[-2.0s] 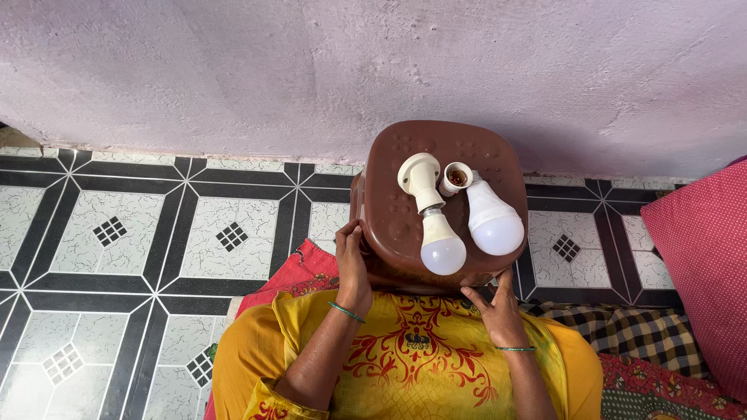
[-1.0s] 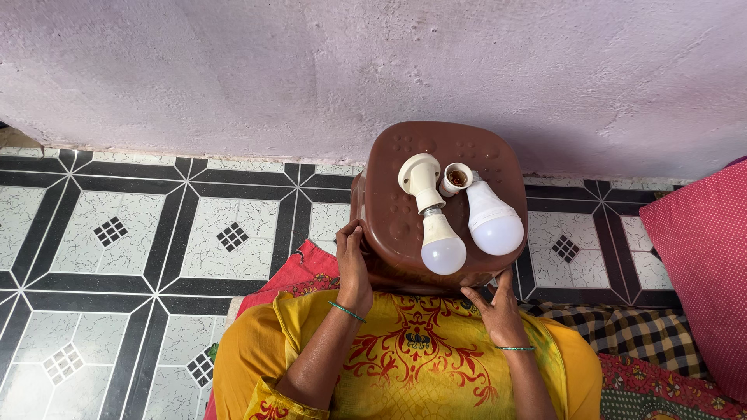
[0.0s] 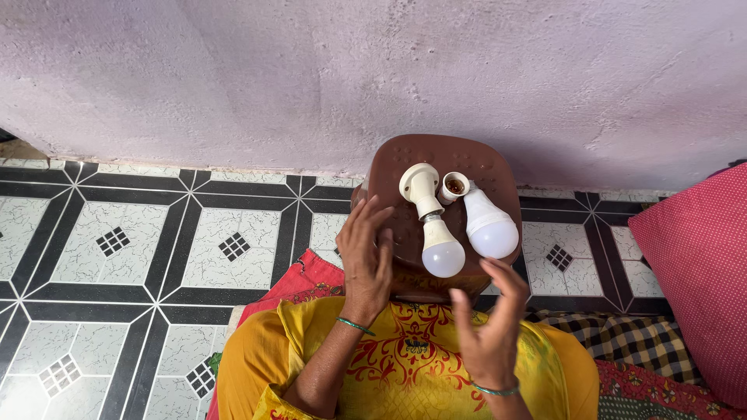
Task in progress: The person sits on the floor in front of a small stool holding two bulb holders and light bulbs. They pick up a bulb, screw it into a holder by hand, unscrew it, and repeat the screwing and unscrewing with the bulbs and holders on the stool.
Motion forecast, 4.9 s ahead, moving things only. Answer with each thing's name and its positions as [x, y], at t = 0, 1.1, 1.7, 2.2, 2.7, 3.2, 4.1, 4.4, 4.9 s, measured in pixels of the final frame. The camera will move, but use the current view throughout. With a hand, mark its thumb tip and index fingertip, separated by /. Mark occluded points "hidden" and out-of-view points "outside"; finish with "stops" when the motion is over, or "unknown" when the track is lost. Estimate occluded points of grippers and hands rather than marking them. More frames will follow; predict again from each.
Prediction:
small bulb with cream neck: [441, 250] [458, 204] [463, 199] [467, 205] [471, 211] [473, 214] [476, 218] [477, 212] [484, 217]
cream bulb holder with wide round base: [421, 189] [427, 201] [432, 198] [433, 199] [435, 200] [437, 200] stops
left hand: [388, 233]/[387, 208] [427, 216]/[427, 180] [430, 212]/[432, 177] [431, 214]/[434, 178] [433, 215]/[436, 179] [432, 215]/[435, 180] [436, 215]/[438, 181] stops
right hand: [457, 292]/[489, 264] [441, 228]/[463, 176] [450, 227]/[454, 168] [445, 238]/[456, 173] [453, 240]/[458, 187] [458, 241]/[455, 204] [447, 241]/[479, 186] [459, 240]/[463, 186] [492, 242]/[463, 217]

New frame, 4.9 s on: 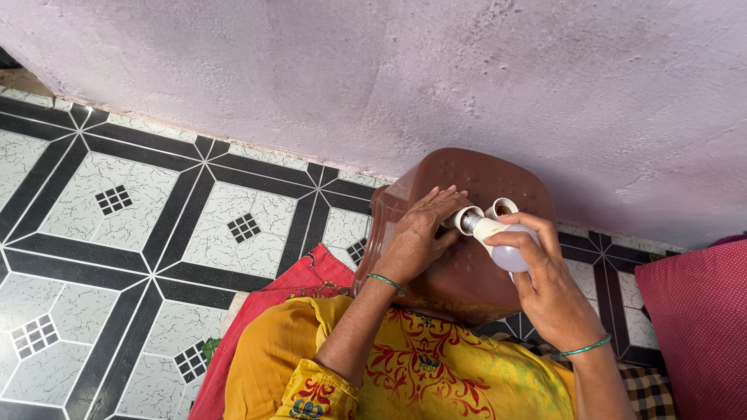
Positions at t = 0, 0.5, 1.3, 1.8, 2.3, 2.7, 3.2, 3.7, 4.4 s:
small bulb with cream neck: [502, 243] [513, 246] [563, 274] [524, 246] [495, 236] [495, 232] [498, 234] [492, 236] [494, 239]
right hand: [514, 272]/[491, 243] [508, 275]/[506, 261] [600, 287]/[562, 252] [509, 272]/[527, 233] [492, 262]/[497, 211] [495, 260]/[490, 213] [499, 260]/[484, 227] [487, 259]/[488, 214] [469, 256]/[513, 213]

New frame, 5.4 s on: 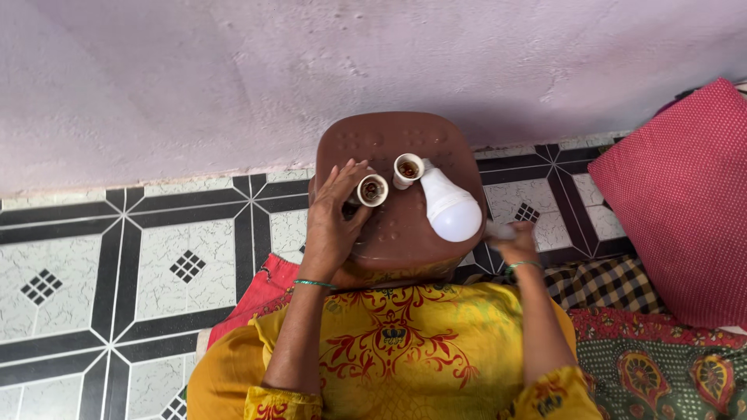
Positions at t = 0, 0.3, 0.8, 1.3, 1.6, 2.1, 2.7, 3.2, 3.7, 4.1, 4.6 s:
small bulb with cream neck: [502, 232] [497, 236] [484, 244] stops
large white bulb: [449, 207] [449, 207] [449, 207] [497, 184] [450, 208] [421, 199] [403, 203] [378, 203] [333, 219] [392, 208] [388, 210]
cream bulb holder with wide round base: [370, 191] [364, 193] [373, 190] [384, 184] [392, 183] [402, 181] [411, 179] [414, 181] [400, 184] [372, 188] [359, 191]
left hand: [374, 204]/[370, 169] [366, 207]/[362, 166] [376, 203]/[373, 167] [386, 199]/[383, 164] [394, 197]/[390, 161] [404, 196]/[402, 161] [415, 192]/[410, 157] [416, 195]/[413, 160] [404, 198]/[397, 159] [380, 204]/[380, 168] [362, 209]/[360, 173]
right hand: [477, 233]/[510, 216] [454, 242]/[497, 226] [513, 194]/[533, 178] [476, 207]/[523, 161] [467, 234]/[477, 181] [468, 218]/[442, 182] [457, 229]/[431, 168] [430, 219]/[441, 156] [424, 242]/[434, 140] [392, 235]/[404, 149] [372, 242]/[350, 177]

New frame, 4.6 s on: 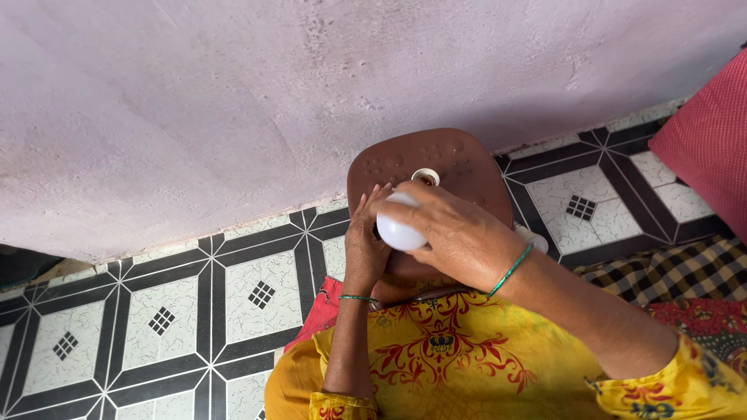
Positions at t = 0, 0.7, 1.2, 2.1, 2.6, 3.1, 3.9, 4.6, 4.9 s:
small bulb with cream neck: [531, 240] [531, 240] [531, 240] [523, 240] [581, 206] [398, 216] [355, 217] [376, 209] [370, 213]
large white bulb: [400, 222] [625, 170] [570, 221] [555, 234] stops
cream bulb holder with wide round base: [395, 209] [379, 215] [371, 219] [374, 221] [395, 213] [411, 206] [427, 204] stops
left hand: [402, 226]/[394, 193] [386, 228]/[380, 195] [380, 231]/[374, 197] [383, 233]/[376, 200] [401, 224]/[391, 190] [419, 219]/[410, 187] [434, 217]/[422, 182] stops
right hand: [409, 254]/[378, 198] [564, 236]/[590, 163] [540, 232]/[570, 211] [529, 277]/[497, 246] [569, 222]/[582, 188] [446, 238]/[440, 189] [453, 223]/[412, 196] [443, 227]/[448, 174] [429, 226]/[457, 176]

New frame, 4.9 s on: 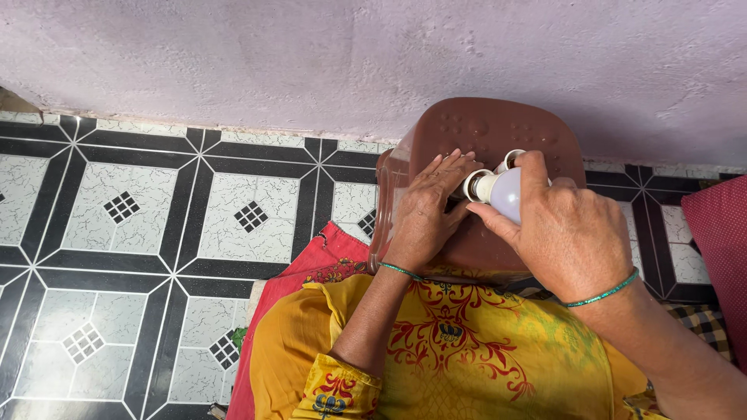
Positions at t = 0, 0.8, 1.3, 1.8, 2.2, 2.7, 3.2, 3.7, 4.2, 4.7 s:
small bulb with cream neck: [504, 194] [517, 205] [644, 222] [575, 259] [533, 254] [532, 260] [536, 270] stops
large white bulb: [596, 264] [596, 264] [596, 264] [596, 264] [596, 264] [596, 264] [580, 258] [652, 237] hidden hidden
cream bulb holder with wide round base: [474, 187] [464, 182] [453, 184] [429, 181] [424, 181] [432, 183] [433, 185] [447, 184] [461, 179] [471, 180]
left hand: [475, 205]/[480, 163] [463, 199]/[471, 162] [450, 200]/[456, 157] [430, 196]/[437, 159] [426, 198]/[433, 161] [434, 199]/[442, 163] [434, 201]/[441, 160] [444, 201]/[448, 157] [458, 197]/[462, 153] [469, 196]/[478, 157]
right hand: [475, 212]/[530, 170] [487, 233]/[512, 159] [545, 243]/[589, 182] [529, 261]/[564, 255] [493, 255]/[535, 230] [494, 260]/[537, 242] [531, 264]/[578, 244] [595, 224]/[656, 232] [546, 251]/[596, 194] [536, 239]/[534, 173]

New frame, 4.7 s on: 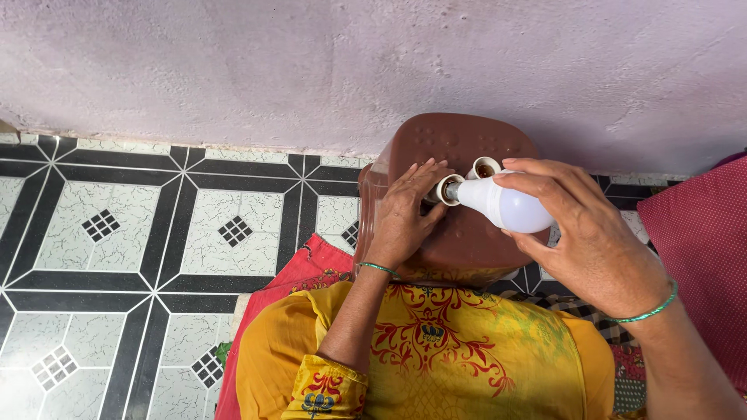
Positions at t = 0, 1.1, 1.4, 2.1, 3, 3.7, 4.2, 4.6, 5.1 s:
large white bulb: [508, 201] [486, 204] [486, 197] [491, 204] [463, 205] [486, 202] [568, 231] [535, 213] [521, 193]
cream bulb holder with wide round base: [446, 190] [451, 194] [450, 194] [439, 194] [421, 190] [431, 193] stops
left hand: [445, 205]/[452, 168] [453, 211]/[457, 174] [451, 210]/[454, 173] [442, 211]/[447, 170] [433, 211]/[436, 171] stops
right hand: [507, 240]/[500, 178] [470, 236]/[469, 173] [463, 224]/[482, 166] [464, 248]/[504, 169] [426, 239]/[477, 165] [468, 245]/[480, 167] [554, 266]/[597, 201] [513, 233]/[569, 213] [491, 210]/[550, 187]

